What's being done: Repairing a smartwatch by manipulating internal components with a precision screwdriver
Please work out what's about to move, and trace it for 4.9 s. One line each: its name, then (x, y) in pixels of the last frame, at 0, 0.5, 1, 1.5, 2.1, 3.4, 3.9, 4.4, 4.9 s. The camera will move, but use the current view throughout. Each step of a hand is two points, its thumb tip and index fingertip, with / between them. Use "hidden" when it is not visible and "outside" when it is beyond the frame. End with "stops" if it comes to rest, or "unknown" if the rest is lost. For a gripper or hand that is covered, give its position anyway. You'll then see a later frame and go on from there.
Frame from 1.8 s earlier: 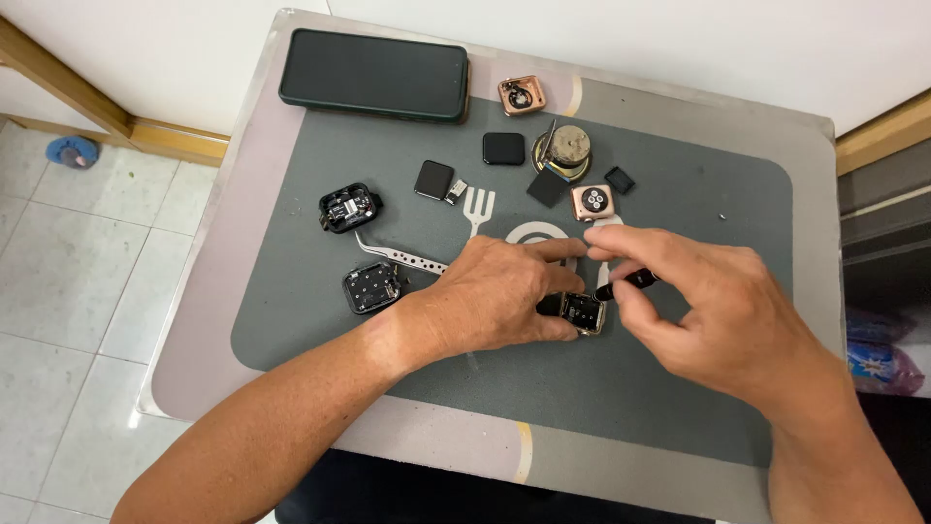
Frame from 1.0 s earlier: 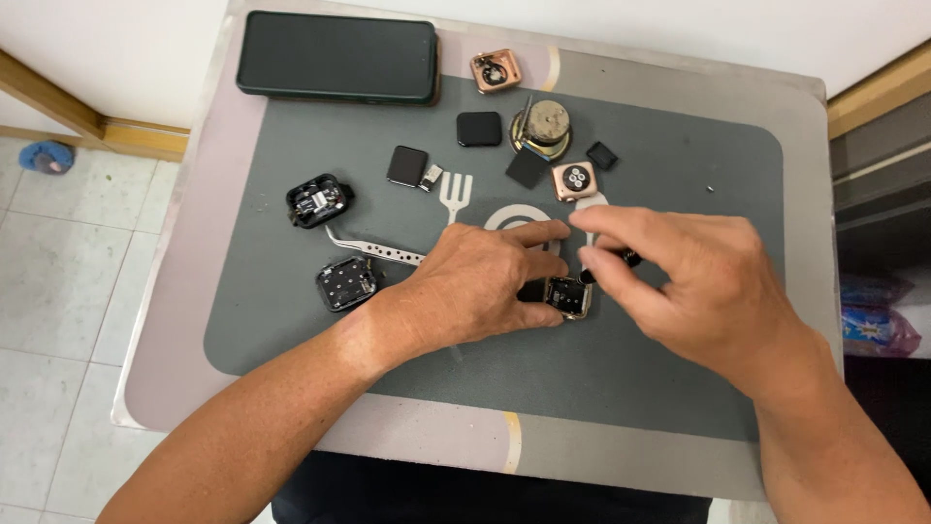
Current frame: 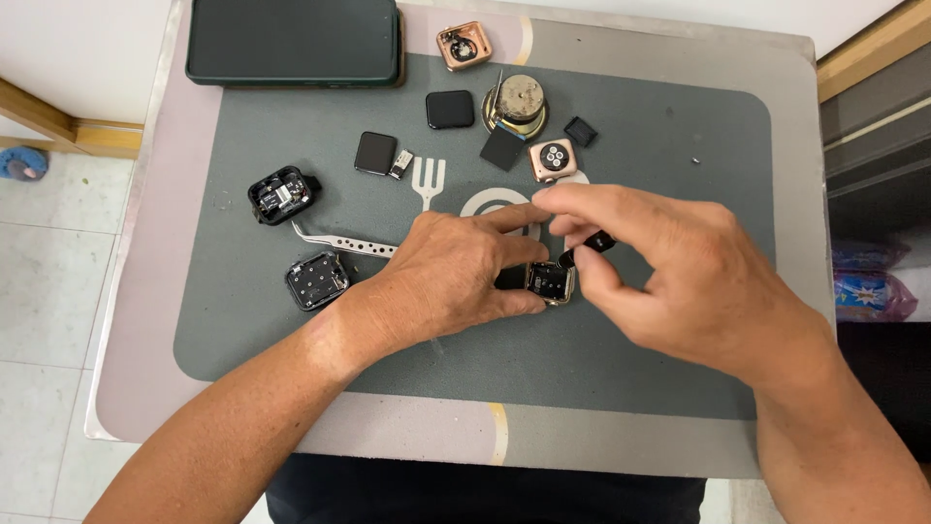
right hand: (601, 238)/(547, 199) (560, 226)/(562, 203) (584, 225)/(553, 200) (578, 219)/(556, 172) (568, 217)/(566, 188) (585, 234)/(547, 184) (577, 227)/(550, 211) (590, 247)/(540, 201) (579, 244)/(541, 209)

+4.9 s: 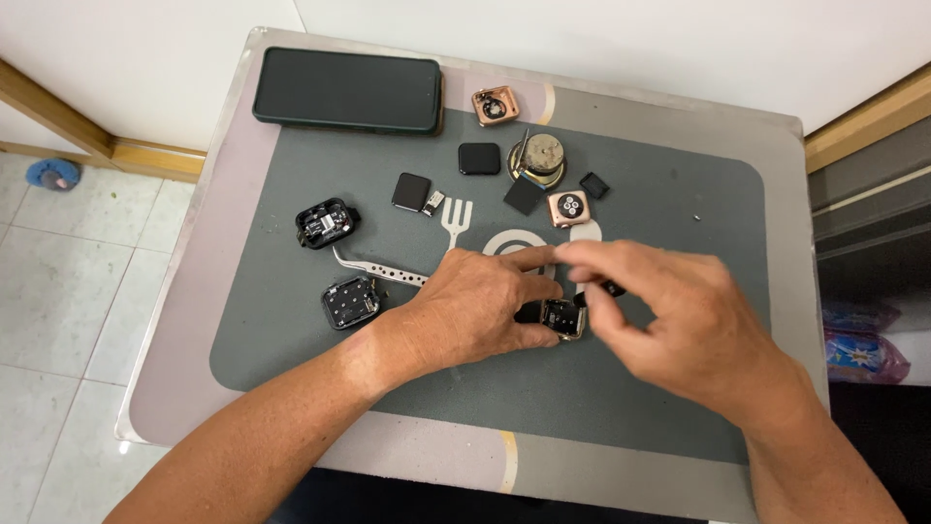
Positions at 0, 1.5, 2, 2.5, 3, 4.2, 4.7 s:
black precision screwdriver: (608, 288) (607, 289) (615, 286) (616, 286) (697, 197) (715, 224) (663, 307)
left hand: (551, 338)/(548, 304) (548, 338)/(552, 299) (547, 340)/(556, 294) (548, 339)/(556, 297) (558, 333)/(559, 273) (558, 112)/(506, 148) (544, 341)/(540, 295)
right hand: (594, 284)/(563, 251) (626, 293)/(567, 244) (617, 279)/(572, 247) (618, 285)/(579, 237) (682, 192)/(729, 117) (707, 218)/(719, 164) (643, 264)/(637, 254)

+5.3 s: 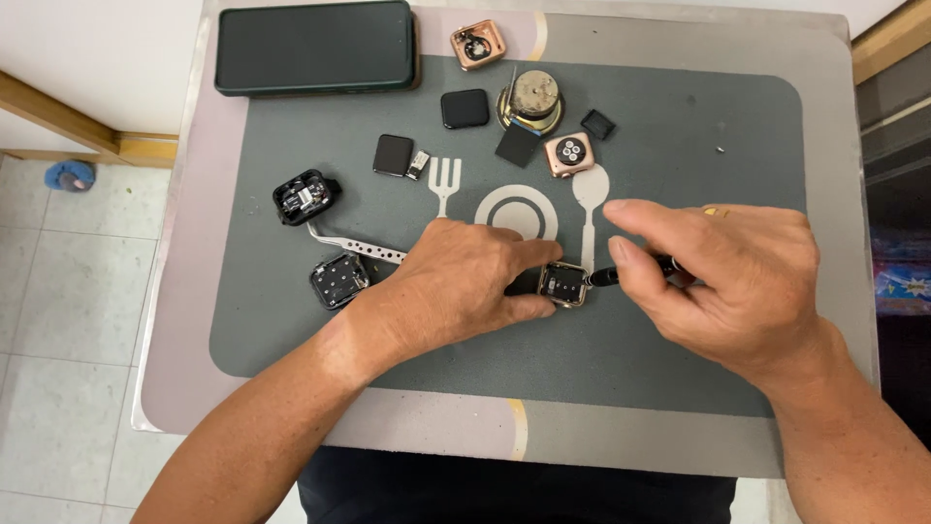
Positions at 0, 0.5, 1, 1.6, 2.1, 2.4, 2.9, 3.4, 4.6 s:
black precision screwdriver: (655, 268) (659, 272) (657, 271) (615, 256) (612, 245) (620, 249) (621, 251) hidden (603, 263)
left hand: (547, 307)/(551, 259) (557, 312)/(554, 264) (557, 314)/(553, 264) (558, 294)/(535, 268) stops
right hand: (633, 216)/(622, 220) (633, 220)/(617, 224) (636, 215)/(616, 225) (573, 244)/(585, 223) (613, 233)/(556, 203) (614, 226)/(568, 212) (593, 227)/(572, 216) (604, 249)/(551, 225) (609, 254)/(554, 234)

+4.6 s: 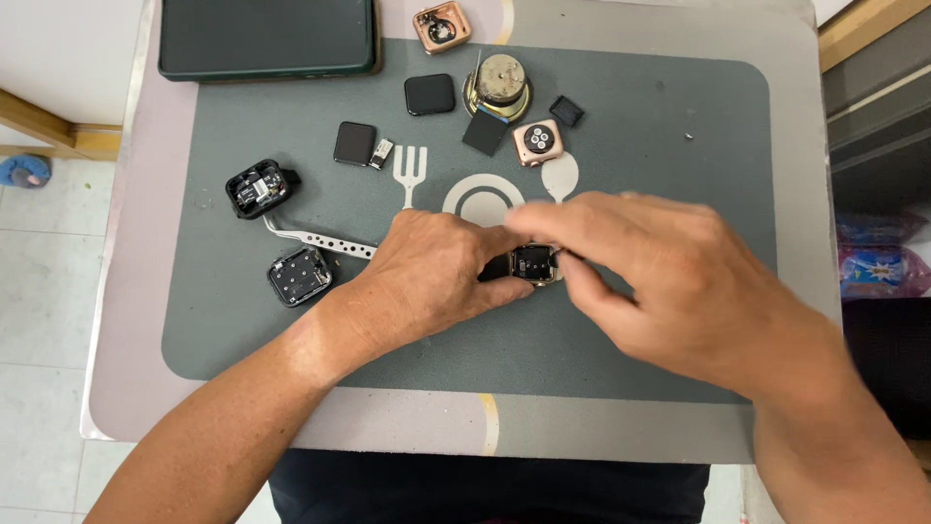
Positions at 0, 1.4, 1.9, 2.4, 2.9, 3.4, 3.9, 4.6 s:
black precision screwdriver: (567, 255) (596, 239) (583, 250) (582, 249) (599, 244) (577, 255) (557, 206) (564, 232)
open gold-rimmed smartwatch body: (532, 262) (532, 263) (533, 263) (536, 261) (535, 263) (533, 259) (516, 239) (518, 246)
left hand: (523, 285)/(526, 243) (527, 284)/(521, 245) (529, 284)/(523, 241) (526, 284)/(524, 236) (530, 283)/(529, 238) (528, 279)/(533, 236) (514, 259)/(517, 214) (517, 264)/(500, 241)
right hand: (575, 246)/(517, 226) (566, 228)/(555, 199) (570, 241)/(542, 225) (591, 245)/(536, 217) (572, 228)/(565, 217) (583, 254)/(539, 226) (540, 185)/(591, 216) (573, 229)/(515, 176)

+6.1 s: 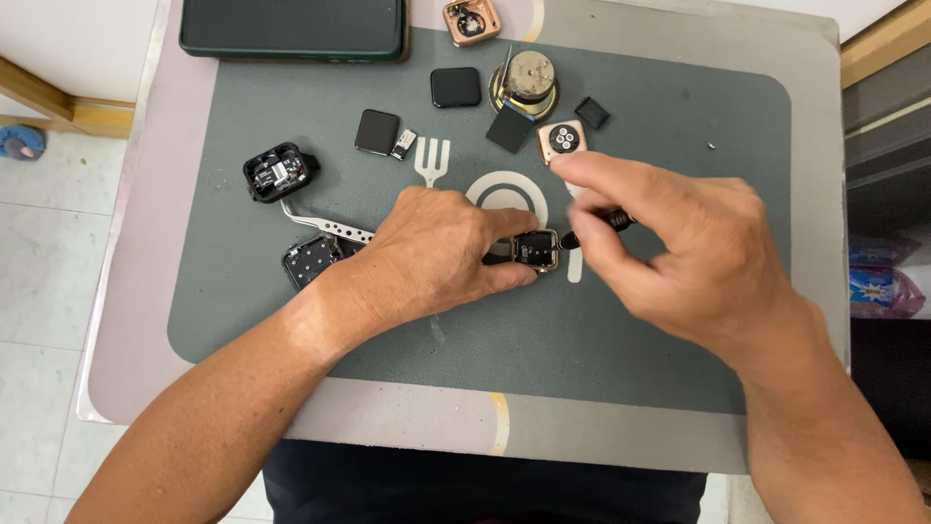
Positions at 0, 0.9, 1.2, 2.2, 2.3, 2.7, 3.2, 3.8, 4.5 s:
black precision screwdriver: (611, 223) (617, 230) (617, 231) (617, 235) (615, 234) (607, 235) (608, 238) (610, 236) (592, 247)
right hand: (596, 195)/(569, 165) (604, 192)/(578, 178) (600, 200)/(578, 189) (582, 210)/(580, 190) (598, 211)/(569, 187) (590, 226)/(562, 194) (590, 224)/(568, 202) (591, 215)/(568, 208) (595, 231)/(557, 221)

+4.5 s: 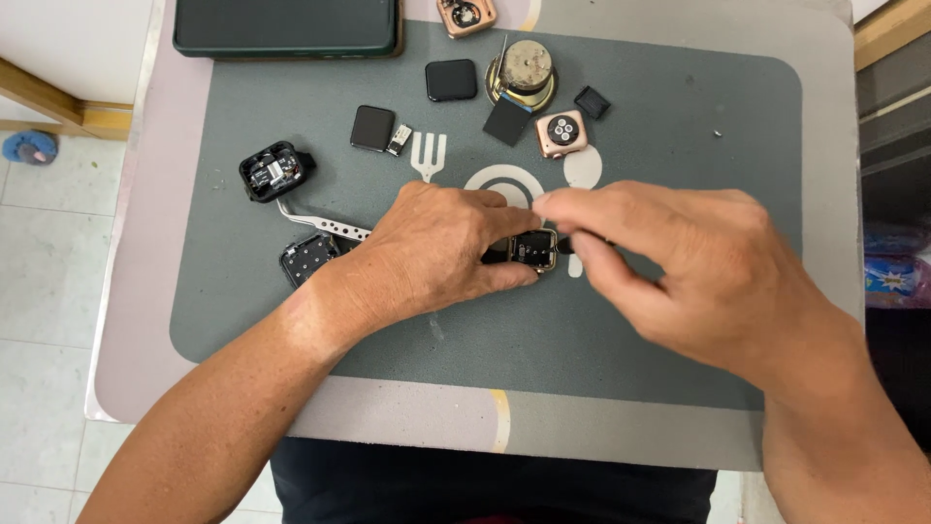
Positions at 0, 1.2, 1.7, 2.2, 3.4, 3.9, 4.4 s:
black precision screwdriver: (589, 240) (611, 226) (589, 238) (596, 236) (608, 232) (595, 237) (606, 227)
right hand: (593, 224)/(552, 215) (584, 212)/(572, 184) (579, 225)/(549, 207) (597, 229)/(552, 198) (583, 195)/(569, 182) (583, 219)/(550, 196) (603, 206)/(563, 177)

